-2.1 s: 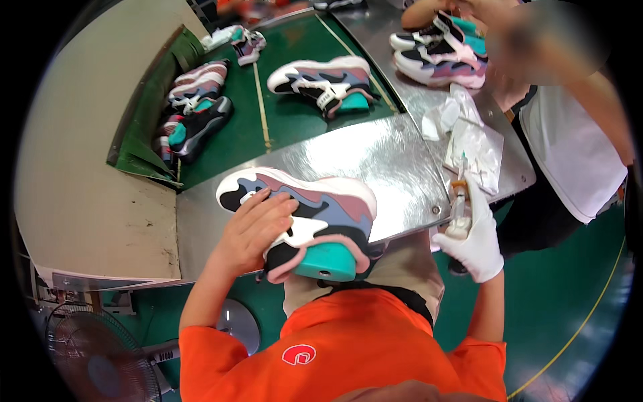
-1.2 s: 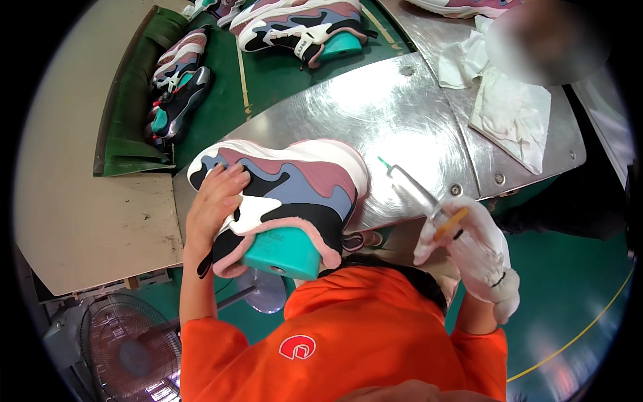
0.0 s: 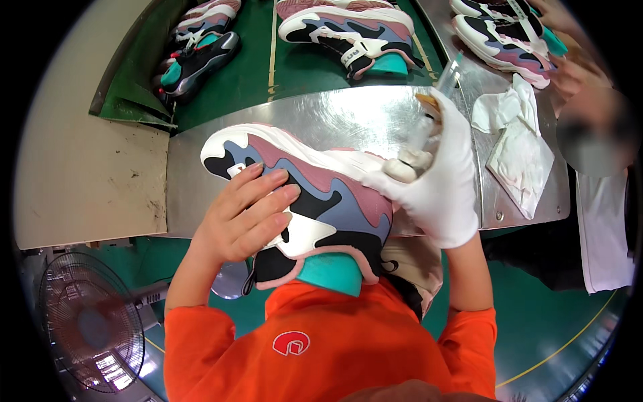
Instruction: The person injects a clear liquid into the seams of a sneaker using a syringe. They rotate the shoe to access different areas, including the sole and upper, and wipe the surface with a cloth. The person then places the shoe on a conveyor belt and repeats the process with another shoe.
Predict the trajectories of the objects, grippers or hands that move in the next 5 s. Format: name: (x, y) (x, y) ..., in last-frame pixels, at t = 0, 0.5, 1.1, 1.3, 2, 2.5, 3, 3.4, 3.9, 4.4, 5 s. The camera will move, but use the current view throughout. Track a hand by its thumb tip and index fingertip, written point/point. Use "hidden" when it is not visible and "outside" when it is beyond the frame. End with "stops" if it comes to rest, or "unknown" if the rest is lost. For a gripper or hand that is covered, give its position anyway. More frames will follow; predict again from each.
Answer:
clear syringe with orange flange: (427, 119) (412, 108) (519, 199) (532, 207) (506, 176) (478, 149) (478, 165) (479, 163) (476, 163) (516, 198) (492, 244)
left hand: (277, 214)/(283, 213) (285, 224)/(287, 226) (286, 216)/(289, 215) (283, 225)/(286, 226) (274, 213)/(278, 215) (276, 201)/(280, 196) (276, 199)/(285, 194) (273, 204)/(281, 203) (275, 227)/(278, 236) (279, 216)/(283, 221) (278, 205)/(287, 198)
right hand: (375, 177)/(433, 95) (375, 175)/(421, 84) (481, 238)/(527, 187) (484, 250)/(537, 195) (456, 209)/(459, 156) (414, 208)/(380, 171) (457, 229)/(491, 152) (458, 218)/(484, 145) (463, 206)/(480, 140) (483, 238)/(517, 178) (547, 318)/(492, 219)

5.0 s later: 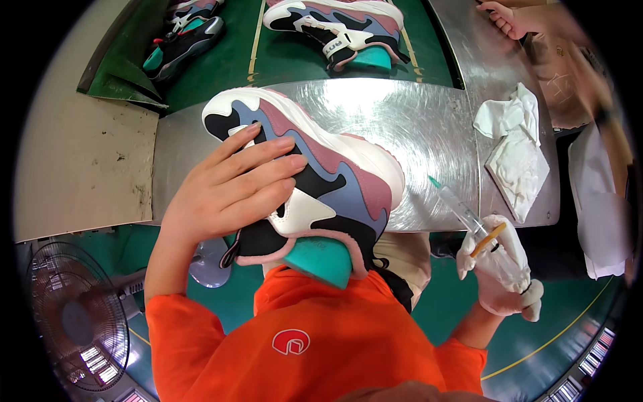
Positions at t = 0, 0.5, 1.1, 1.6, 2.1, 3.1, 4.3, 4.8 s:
clear syringe with orange flange: (482, 236) (457, 225) (451, 220) (459, 224) (459, 239) (420, 277) (475, 196) (391, 139)
left hand: (271, 190)/(281, 182) (270, 189)/(278, 181) (267, 188)/(280, 181) (265, 189)/(277, 179) (259, 187)/(270, 172) (260, 179)/(282, 157) (268, 188)/(282, 178) (273, 192)/(283, 184)
right hand: (533, 309)/(481, 214) (509, 270)/(446, 209) (496, 251)/(436, 204) (485, 246)/(446, 212) (475, 255)/(442, 227) (413, 363)/(416, 297) (467, 273)/(465, 163) (403, 252)/(387, 106)

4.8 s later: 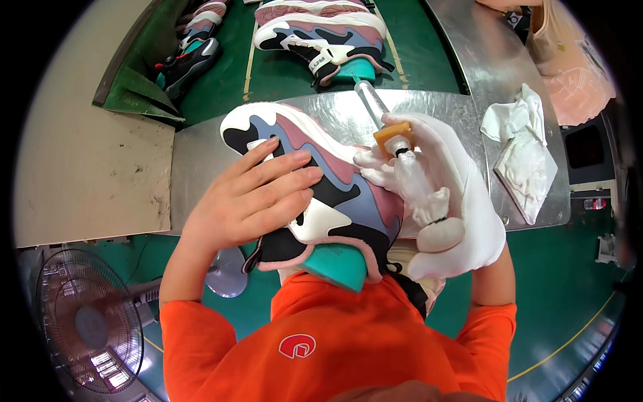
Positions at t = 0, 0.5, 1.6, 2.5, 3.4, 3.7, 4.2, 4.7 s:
pink, blue, black and white sneaker on a teal last: (316, 189) (322, 189) (333, 182) (338, 177) (319, 190) (321, 199) (327, 179) (415, 36)
clear syringe with orange flange: (397, 149) (465, 126) (498, 151) (449, 205) (483, 208) (478, 204) (480, 194) (504, 166)
left hand: (289, 203)/(298, 194) (288, 203)/(299, 189) (292, 199)/(313, 167) (301, 199)/(310, 163) (284, 197)/(235, 115) (291, 184)/(250, 110) (328, 124)/(302, 92) (436, 14)/outside
right hand: (413, 255)/(393, 117) (433, 184)/(466, 100) (451, 173)/(510, 126) (419, 254)/(427, 209) (434, 240)/(494, 195) (431, 236)/(495, 189) (441, 217)/(498, 173) (459, 184)/(517, 154)

